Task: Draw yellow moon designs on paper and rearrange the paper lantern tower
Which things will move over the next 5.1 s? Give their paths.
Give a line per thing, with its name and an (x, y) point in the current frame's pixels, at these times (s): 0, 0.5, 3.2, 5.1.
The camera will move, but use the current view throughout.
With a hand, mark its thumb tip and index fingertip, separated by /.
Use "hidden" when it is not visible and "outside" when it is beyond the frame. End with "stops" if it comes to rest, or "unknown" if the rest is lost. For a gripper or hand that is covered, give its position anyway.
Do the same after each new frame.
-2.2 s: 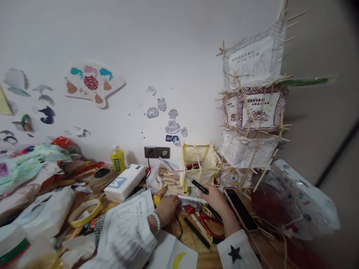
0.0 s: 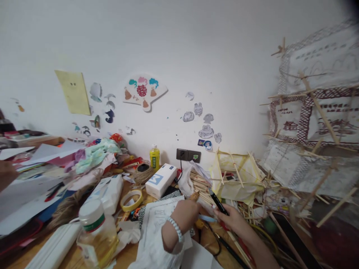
white paper with yellow moon drawing: (199, 259) (199, 259) hidden outside
black marker with white lettering: (219, 204) (219, 203) (221, 208) (241, 214)
light blue pen: (208, 218) (214, 215) stops
white and blue tissue pack: (162, 180) (160, 179) (169, 176) (169, 176)
left hand: (196, 210)/(197, 212) (181, 192)/(180, 186) (163, 171)/(163, 170) outside
right hand: (213, 211)/(213, 212) (216, 209)/(214, 210) (232, 215)/(224, 210) unknown

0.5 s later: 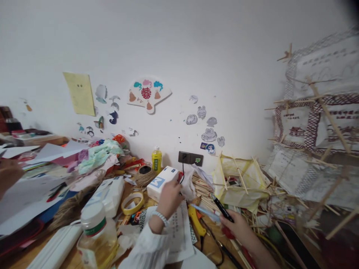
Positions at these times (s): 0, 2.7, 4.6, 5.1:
white paper with yellow moon drawing: (196, 262) hidden outside outside
black marker with white lettering: (223, 210) (225, 215) (245, 223) (245, 223)
white and blue tissue pack: (163, 183) (171, 180) stops
left hand: (184, 197)/(183, 191) (166, 175)/(166, 174) outside (185, 247)/(183, 234)
right hand: (219, 217)/(218, 217) (236, 223)/(227, 217) unknown

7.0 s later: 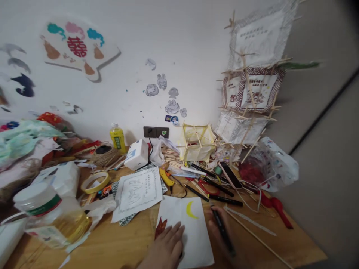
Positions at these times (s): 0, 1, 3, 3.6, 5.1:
white paper with yellow moon drawing: (184, 230) (187, 226) (184, 221) (188, 228) (188, 228)
plain black marker: (223, 232) (212, 229) hidden (140, 178) (140, 178)
black marker with yellow band: (226, 200) (226, 200) (226, 200) (212, 192) (268, 245)
left hand: (179, 248)/(183, 243) (167, 229)/(166, 228) unknown
right hand: (213, 221)/(213, 208) (209, 225)/(206, 211) (206, 215)/(200, 204) (216, 192)/(212, 191) (251, 230)/(243, 215)

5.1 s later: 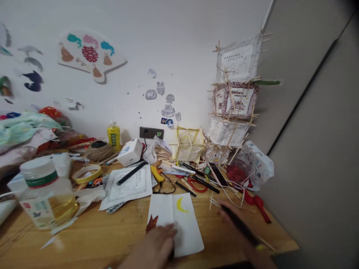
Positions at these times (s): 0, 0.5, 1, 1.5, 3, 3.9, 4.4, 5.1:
white paper with yellow moon drawing: (174, 223) (172, 230) (167, 219) stops
black marker with yellow band: (241, 226) (191, 211) (193, 206) (197, 191) (192, 188) stops
right hand: (228, 214)/(223, 203) (190, 207)/(186, 197) (188, 197)/(184, 191) (182, 190)/(181, 189) (180, 195)/(181, 197) (179, 196)/(181, 198) (179, 196)/(180, 199) (182, 196)/(185, 198)

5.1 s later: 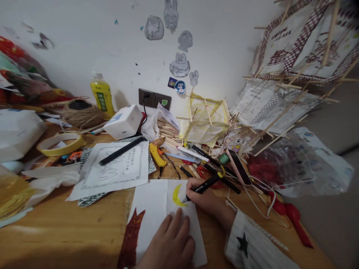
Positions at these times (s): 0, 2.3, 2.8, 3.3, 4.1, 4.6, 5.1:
white paper with yellow moon drawing: (164, 222) hidden (178, 217) (194, 226) (189, 226) stops
black marker with yellow band: (204, 186) (206, 183) (200, 229) (231, 187) (207, 198) (206, 206) (206, 206)
right hand: (188, 192)/(191, 196) (201, 170)/(198, 162) (185, 230)/(176, 205) (204, 181)/(195, 173) (183, 198)/(185, 201) (182, 200)/(183, 205) (181, 201)/(183, 205)

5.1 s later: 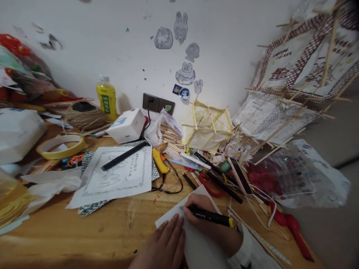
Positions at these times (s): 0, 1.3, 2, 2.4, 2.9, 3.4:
black marker with yellow band: (210, 216) (209, 206) (212, 202) (214, 203) (214, 203) (210, 207)
right hand: (185, 210)/(187, 215) (187, 210)/(189, 213) (190, 211)/(193, 215) (192, 211)/(196, 215) (193, 212)/(198, 215) (186, 206)/(187, 209)

